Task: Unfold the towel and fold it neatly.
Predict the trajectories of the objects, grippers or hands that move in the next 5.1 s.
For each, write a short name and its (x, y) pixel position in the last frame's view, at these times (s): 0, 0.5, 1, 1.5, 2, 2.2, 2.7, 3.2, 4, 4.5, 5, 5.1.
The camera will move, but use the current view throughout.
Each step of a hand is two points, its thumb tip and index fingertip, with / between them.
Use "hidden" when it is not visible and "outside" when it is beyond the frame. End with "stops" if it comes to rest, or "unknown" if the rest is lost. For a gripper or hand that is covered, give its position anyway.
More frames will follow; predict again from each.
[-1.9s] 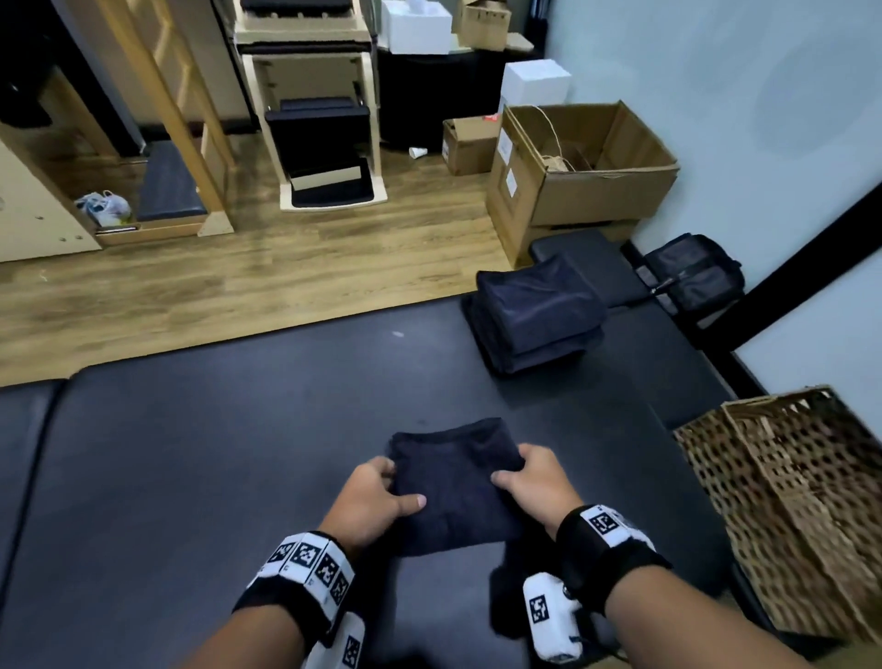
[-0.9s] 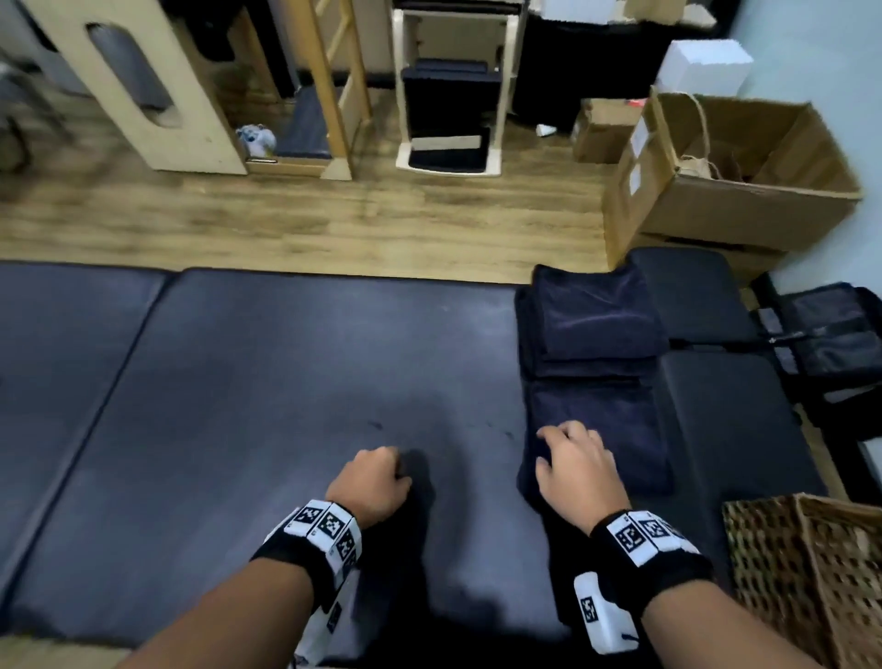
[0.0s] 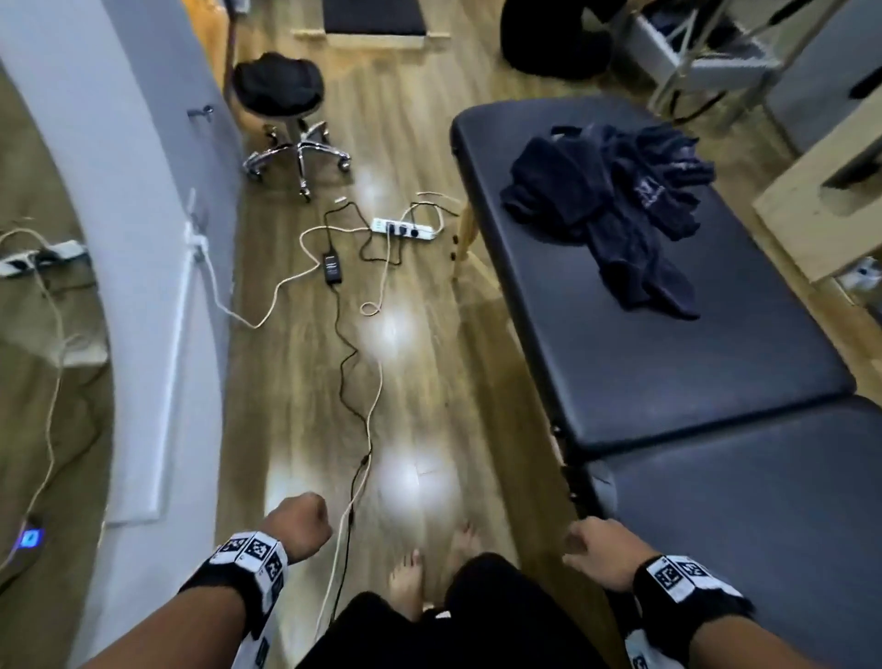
dark navy towel: hidden hidden hidden (619, 124) (746, 185) (839, 288) outside outside outside outside outside outside
left hand: (322, 528)/(316, 535) (309, 368)/(305, 378) (460, 186)/(458, 189) (582, 146)/(595, 139) (761, 150)/(799, 135) outside outside outside outside (840, 631)/(816, 608) outside outside
right hand: (555, 549)/(560, 534) (485, 350)/(486, 349) (537, 199)/(553, 197) (628, 128)/(647, 120) (818, 240)/(836, 224) outside outside outside outside outside outside outside

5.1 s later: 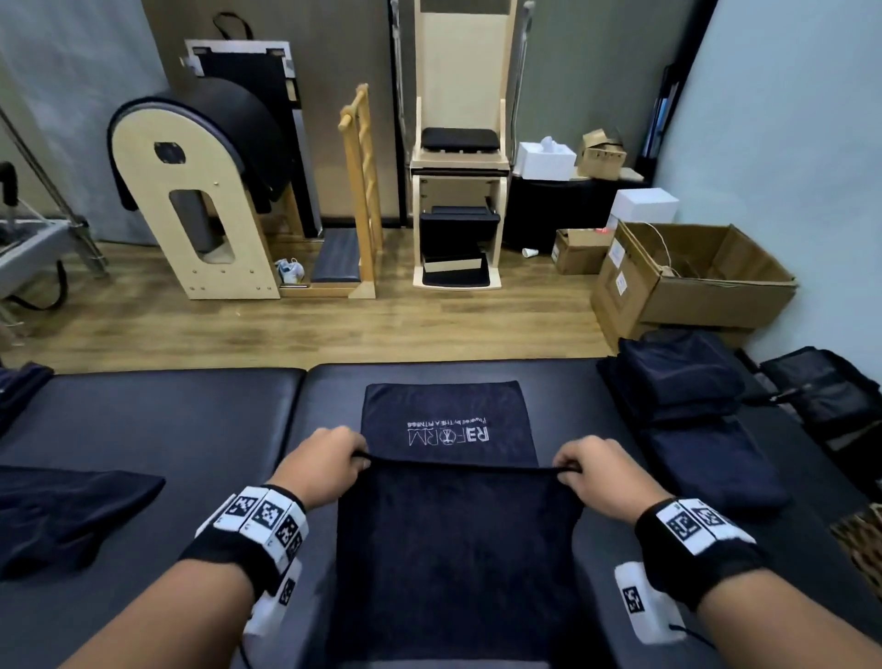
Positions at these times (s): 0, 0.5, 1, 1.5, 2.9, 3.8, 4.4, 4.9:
dark navy towel: (455, 524) (439, 432) (450, 422) (428, 294) (446, 474) (484, 563) (494, 498) (493, 483)
left hand: (361, 462)/(359, 478) (371, 377)/(372, 379) (374, 387)/(374, 382) (355, 275)/(350, 263) (378, 464)/(382, 454) outside (440, 522)/(452, 509) (469, 488)/(441, 483)
right hand: (565, 478)/(559, 484) (522, 376)/(517, 375) (513, 386)/(506, 382) (553, 283)/(549, 275) (502, 505)/(506, 493) outside (525, 544)/(520, 524) (512, 502)/(536, 512)

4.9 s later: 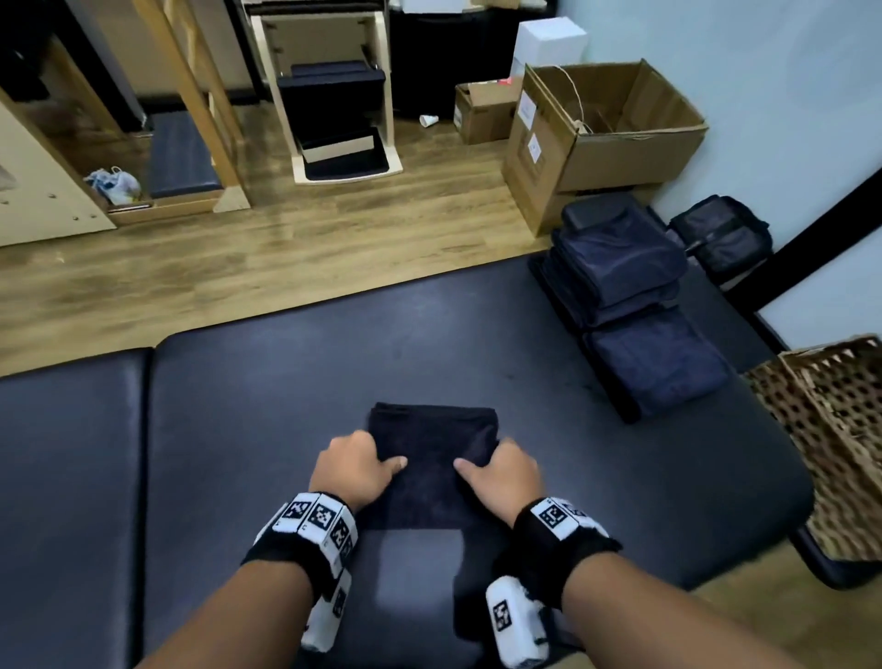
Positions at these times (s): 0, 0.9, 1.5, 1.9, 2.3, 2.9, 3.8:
dark navy towel: (433, 465) (677, 350) (677, 358) stops
left hand: (405, 460)/(370, 461) (659, 380)/(647, 377) outside outside outside outside outside
right hand: (458, 463)/(487, 461) (715, 344)/(728, 318) (644, 594)/(650, 585) outside outside outside outside

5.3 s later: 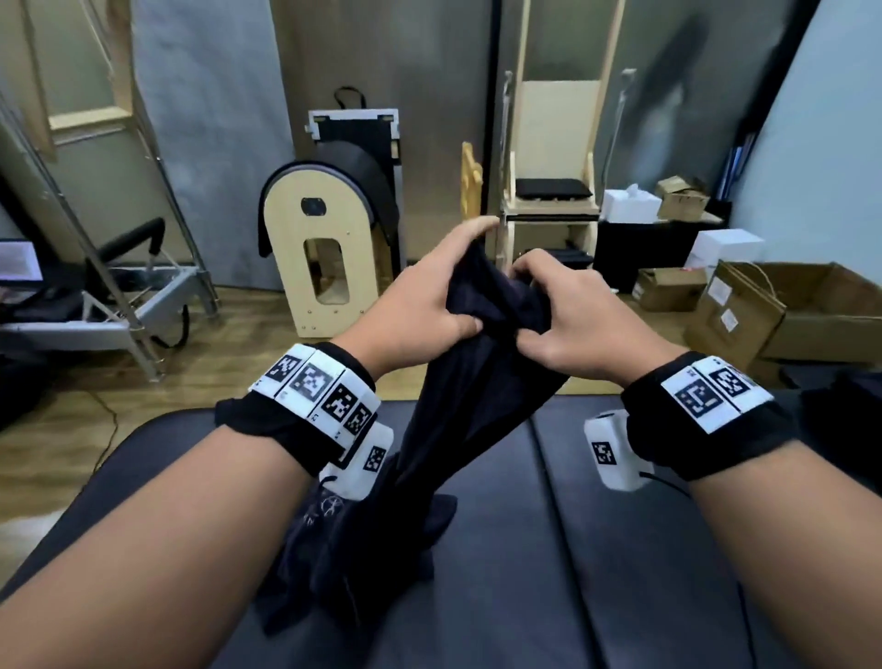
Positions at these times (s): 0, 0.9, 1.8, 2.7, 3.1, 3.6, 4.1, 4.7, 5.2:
dark navy towel: (455, 400) (678, 341) (709, 254) (858, 405) (816, 253) (851, 304) outside (859, 560) (780, 565)
dark navy towel: hidden (656, 515) (679, 483) (639, 482) stops
left hand: (476, 325)/(502, 244) (775, 264)/(767, 260) (779, 117)/(822, 105) (857, 280)/(849, 297) (872, 48)/(871, 65) outside outside (803, 492)/(814, 494) (707, 485)/(708, 487)
right hand: (520, 333)/(510, 294) (803, 181)/(790, 193) outside outside outside outside outside outside (836, 463)/(830, 462)

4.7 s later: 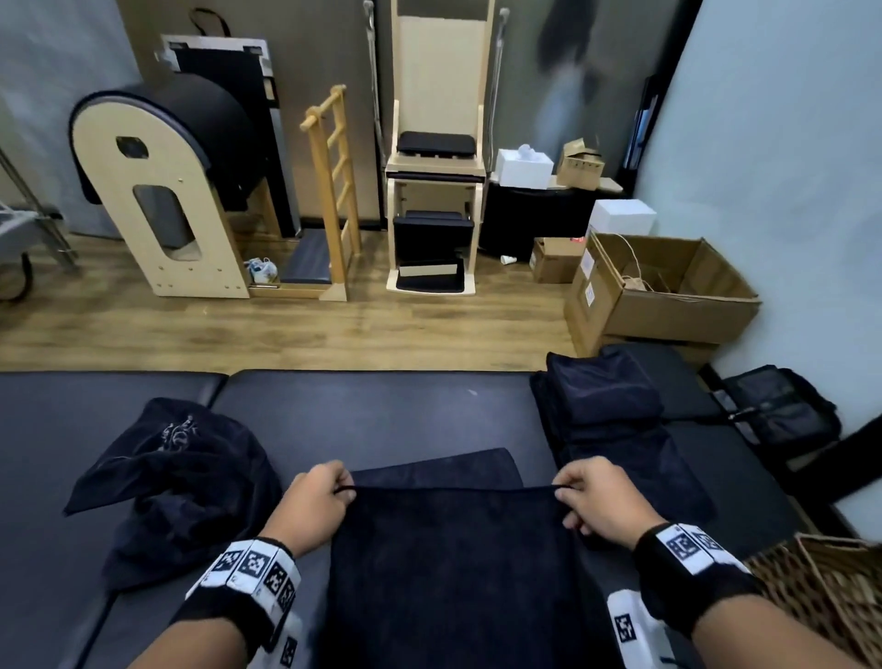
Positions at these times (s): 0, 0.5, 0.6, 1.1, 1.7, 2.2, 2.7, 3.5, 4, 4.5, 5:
dark navy towel: (455, 559) (422, 536) (422, 534) (422, 424) (434, 487) (435, 540) (431, 540) (454, 582) (465, 521) (461, 517) (623, 468)
left hand: (347, 493)/(344, 496) (341, 476)/(339, 478) (337, 477)/(337, 476) (320, 357)/(318, 360) (334, 588)/(331, 581) (337, 505)/(331, 506) (345, 538)/(342, 516) outside (424, 515)/(433, 489) (446, 522)/(425, 519) (619, 466)/(587, 454)
right hand: (557, 491)/(551, 497) (495, 453)/(491, 452) (495, 454)/(492, 454) (525, 338)/(519, 342) (554, 542)/(542, 553) (520, 474)/(512, 474) (475, 545)/(478, 533) outside (494, 519)/(492, 507) (489, 520)/(504, 525) (664, 457)/(686, 450)

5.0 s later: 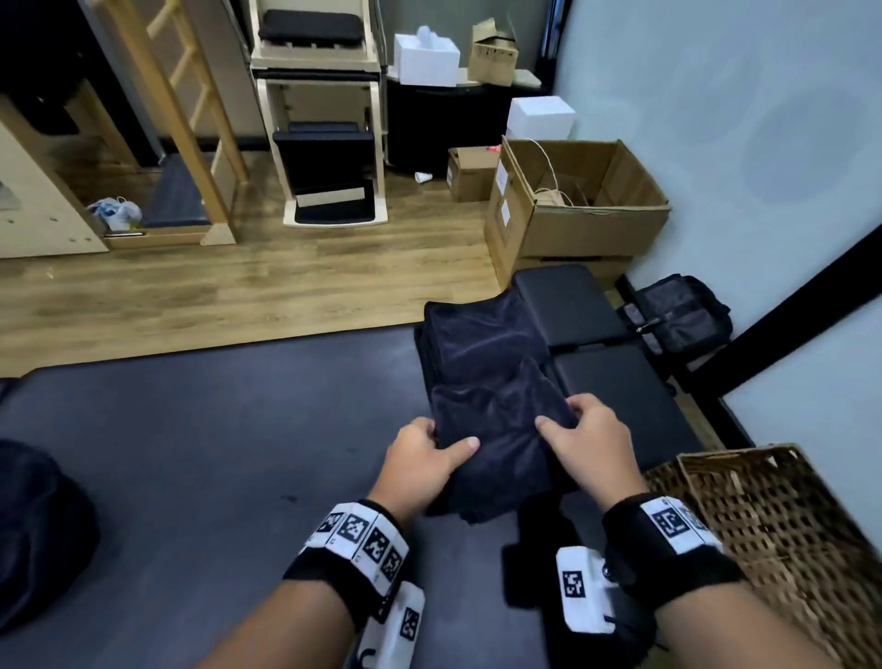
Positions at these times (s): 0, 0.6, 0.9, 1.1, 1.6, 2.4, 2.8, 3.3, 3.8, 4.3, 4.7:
dark navy towel: (499, 439) (523, 435) stops
dark navy towel: (39, 531) (39, 531) (39, 531) (39, 531) outside (89, 535) (153, 551) (151, 531) (186, 542) (156, 356) outside
left hand: (483, 450)/(456, 433) (398, 527)/(392, 517) (159, 572)/(154, 567) outside outside outside outside outside outside outside unknown
right hand: (537, 427)/(562, 414) (530, 467)/(530, 403) (477, 454)/(471, 405) (308, 527)/(316, 490) outside (49, 548)/(69, 560) outside (71, 570)/(58, 451) (215, 546)/(194, 499) (170, 175)/(150, 174) outside

